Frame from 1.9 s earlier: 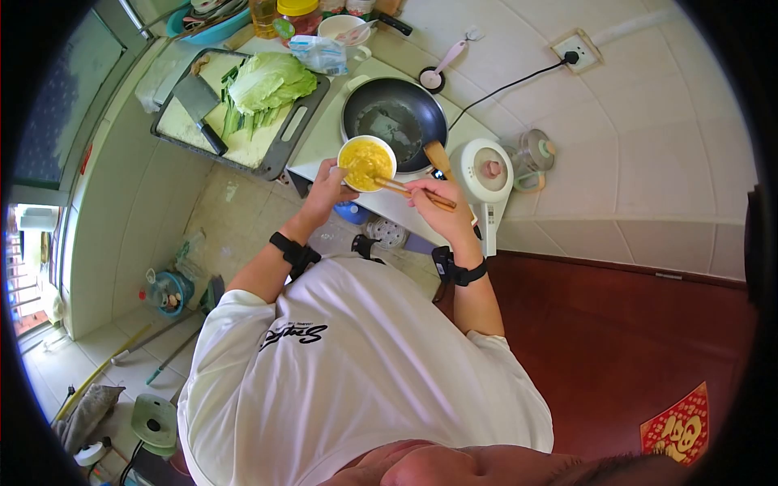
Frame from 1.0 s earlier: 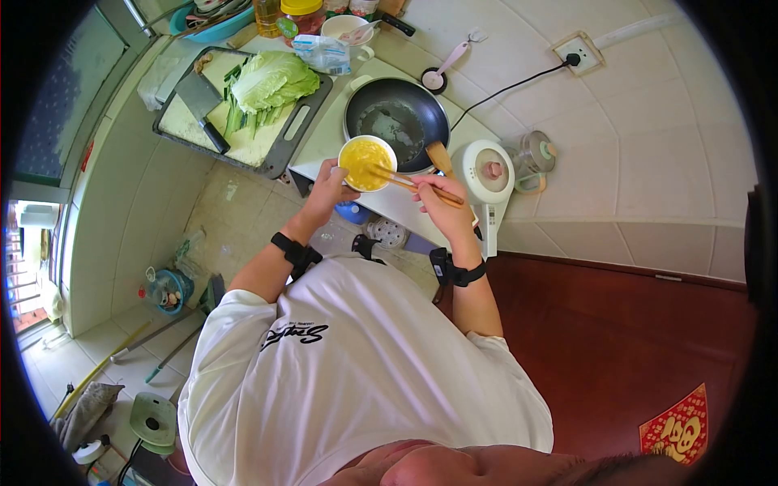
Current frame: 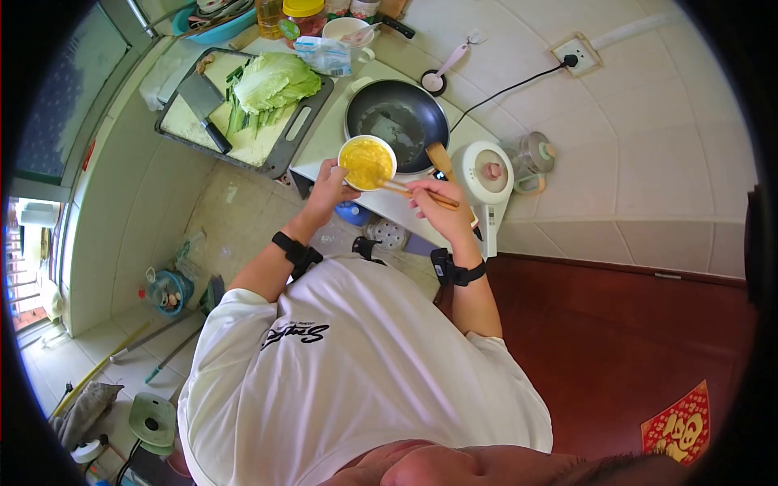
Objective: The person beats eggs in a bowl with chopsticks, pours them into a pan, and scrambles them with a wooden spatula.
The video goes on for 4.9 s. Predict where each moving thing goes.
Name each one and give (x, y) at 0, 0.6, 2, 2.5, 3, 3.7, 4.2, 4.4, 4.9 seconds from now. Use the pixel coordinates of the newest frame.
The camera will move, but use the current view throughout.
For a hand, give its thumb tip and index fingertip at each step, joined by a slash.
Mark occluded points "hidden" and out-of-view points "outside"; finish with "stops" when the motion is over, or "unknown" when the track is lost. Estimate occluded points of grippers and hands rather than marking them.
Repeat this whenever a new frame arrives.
small white bowl: (366, 163) (358, 169) (370, 255) (336, 262) (331, 262) (339, 262) stops
pair of wooden chopsticks: (417, 192) (392, 208) (410, 309) (356, 319) (356, 324) (368, 327) (366, 325) (366, 321) (360, 329)
left hand: (345, 166)/(345, 163) (336, 167)/(337, 164) (346, 255)/(351, 244) (311, 259)/(321, 251) (306, 259)/(316, 251) (313, 259)/(323, 252) stops
right hand: (421, 186)/(412, 184) (395, 202)/(387, 200) (402, 308)/(393, 301) (353, 321)/(348, 309) (357, 322)/(353, 311) (370, 322)/(364, 311) (362, 329)/(354, 318) (367, 327)/(359, 315) (359, 327)/(352, 319)

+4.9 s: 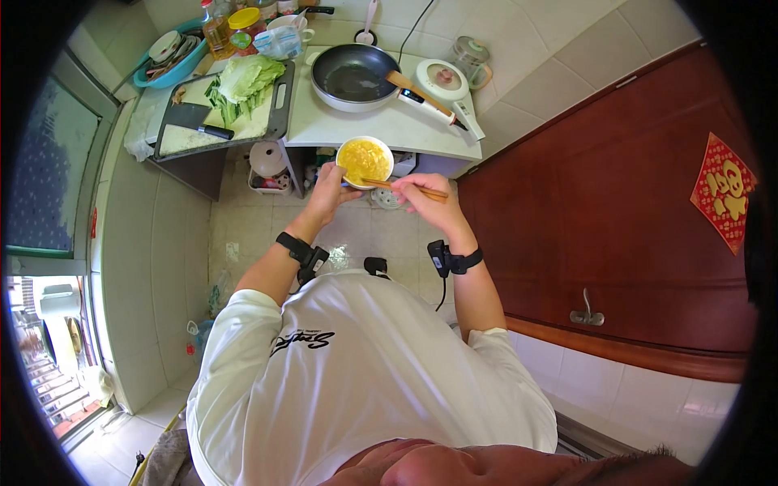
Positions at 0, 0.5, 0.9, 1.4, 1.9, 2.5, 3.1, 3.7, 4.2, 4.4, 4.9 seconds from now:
small white bowl: (363, 163) (364, 163) (364, 163) (364, 163) (365, 163) (363, 155) (361, 134) (339, 70) (340, 65) (342, 66) (354, 77)
pair of wooden chopsticks: (405, 188) (405, 184) (406, 189) (406, 177) (406, 185) (431, 180) (486, 154) (498, 130) (462, 116) (461, 113) (482, 127)
wooden spatula: (417, 92) (417, 92) (417, 92) (417, 92) (417, 92) (417, 92) (417, 92) (417, 92) (416, 88) (413, 88) (449, 85)
left hand: (343, 167)/(347, 164) (344, 168)/(346, 167) (343, 168)/(346, 165) (344, 166)/(347, 164) (344, 167)/(348, 164) (341, 161)/(346, 159) (343, 141)/(349, 138) (321, 74)/(331, 76) (324, 67)/(332, 71) (328, 68)/(335, 71) (342, 75)/(346, 80)
right hand: (404, 184)/(394, 186) (409, 179)/(400, 181) (407, 181)/(398, 183) (410, 178)/(400, 182) (405, 183)/(396, 187) (447, 180)/(435, 177) (512, 158)/(498, 155) (516, 110)/(508, 119) (434, 106)/(439, 100) (433, 105)/(437, 101) (462, 113)/(468, 111)

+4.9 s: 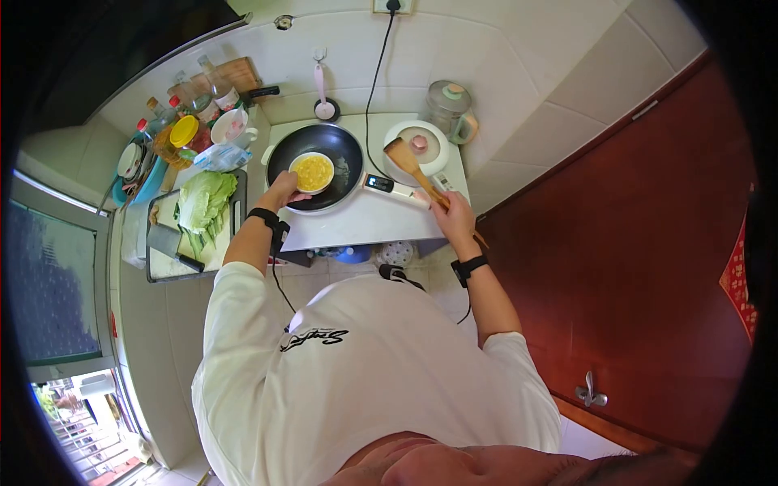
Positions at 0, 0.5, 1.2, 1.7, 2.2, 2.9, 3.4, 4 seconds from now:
small white bowl: (311, 173) (314, 171) (297, 165) (288, 177) (313, 174) (302, 174) (289, 171) (289, 166)
pair of wooden chopsticks: (459, 219) (475, 241) hidden hidden hidden (397, 196) (387, 211) (387, 210)
wooden spatula: (415, 170) (445, 187) (453, 192) (443, 175) (439, 173) (337, 184) (332, 194) (341, 191)
left hand: (296, 176)/(305, 177) (300, 167)/(297, 167) (286, 160)/(280, 159) (282, 163)/(267, 169) (323, 170)/(303, 158) (298, 174)/(286, 158) (281, 170)/(274, 154) (285, 164)/(275, 148)
right hand: (434, 204)/(443, 199) (454, 222)/(465, 218) (460, 226)/(469, 224) (453, 209)/(461, 204) (456, 204)/(462, 198) (356, 202)/(359, 196) (346, 208)/(349, 207) (353, 203)/(351, 200)

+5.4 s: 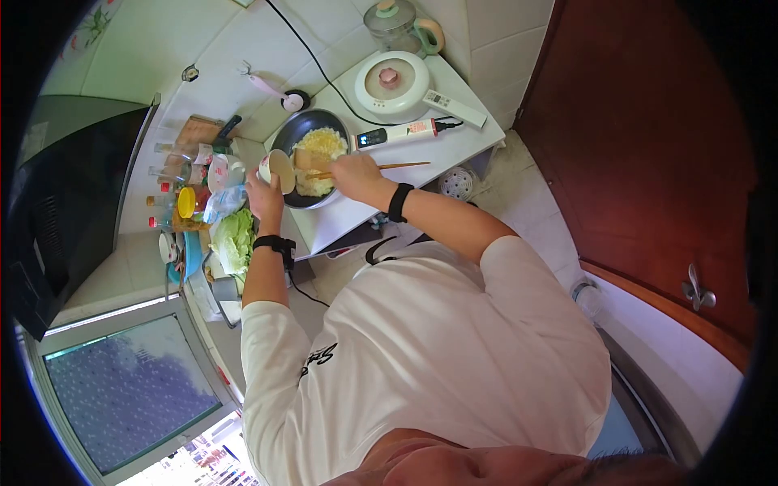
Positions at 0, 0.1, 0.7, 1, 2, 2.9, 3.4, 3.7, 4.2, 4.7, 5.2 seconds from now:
small white bowl: (277, 173) (279, 171) (267, 171) (268, 173) (279, 171) (277, 168) (269, 166) (272, 168) (267, 175) (207, 279) (198, 308)
pair of wooden chopsticks: (374, 168) (369, 172) (370, 162) (360, 156) (375, 149) (380, 155) (381, 144) (382, 142) (393, 138) (393, 135) (364, 137)
wooden spatula: (326, 164) (314, 176) (307, 165) (298, 163) (320, 156) (321, 163) (321, 148) (317, 146) (330, 145) (331, 133) (329, 178)
left hand: (275, 171)/(255, 169) (276, 171)/(257, 169) (257, 178)/(249, 173) (253, 183)/(250, 178) (273, 175)/(260, 172) (272, 173)/(256, 170) (269, 174)/(252, 175) (272, 175)/(254, 177) (269, 179)/(252, 187) (214, 293)/(221, 287) (204, 315)/(209, 309)
right hand: (339, 176)/(339, 175) (330, 180)/(331, 179) (335, 176)/(335, 171) (322, 175)/(319, 168) (341, 165)/(337, 162) (342, 170)/(346, 166) (343, 155)/(344, 149) (342, 152)/(342, 146) (353, 151)/(350, 141) (361, 146)/(365, 134) (352, 200)/(358, 189)

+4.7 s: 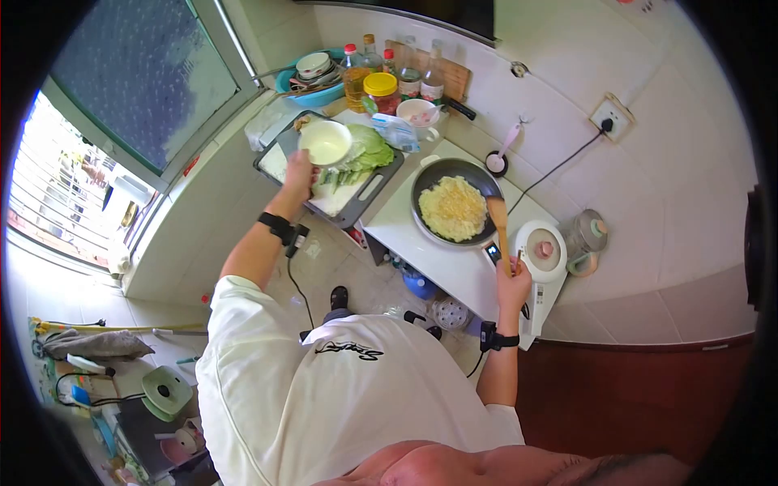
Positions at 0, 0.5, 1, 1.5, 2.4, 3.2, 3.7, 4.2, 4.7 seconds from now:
small white bowl: (325, 142) (263, 121) stops
pair of wooden chopsticks: (515, 286) (511, 266) (505, 245) (497, 222) (387, 270) (294, 377) (290, 372) (285, 362) (282, 366)
wooden spatula: (502, 232) (467, 245) (474, 242) (488, 186) (482, 200) (500, 211) (504, 202) (484, 203) (499, 215)
left hand: (305, 150)/(314, 155) (256, 129)/(263, 132) (267, 126)/(271, 137) (298, 191)/(302, 185) (359, 284)/(369, 275) (297, 387)/(297, 392) (291, 382)/(292, 388) (287, 371)/(286, 377) (285, 375)/(285, 381)
right hand: (500, 263)/(508, 260) (458, 274)/(467, 274) (463, 272)/(478, 274) (488, 217)/(498, 208) (476, 235)/(475, 223) (519, 213)/(513, 210) (523, 208)/(520, 203) (501, 210)/(500, 206) (512, 218)/(513, 215)

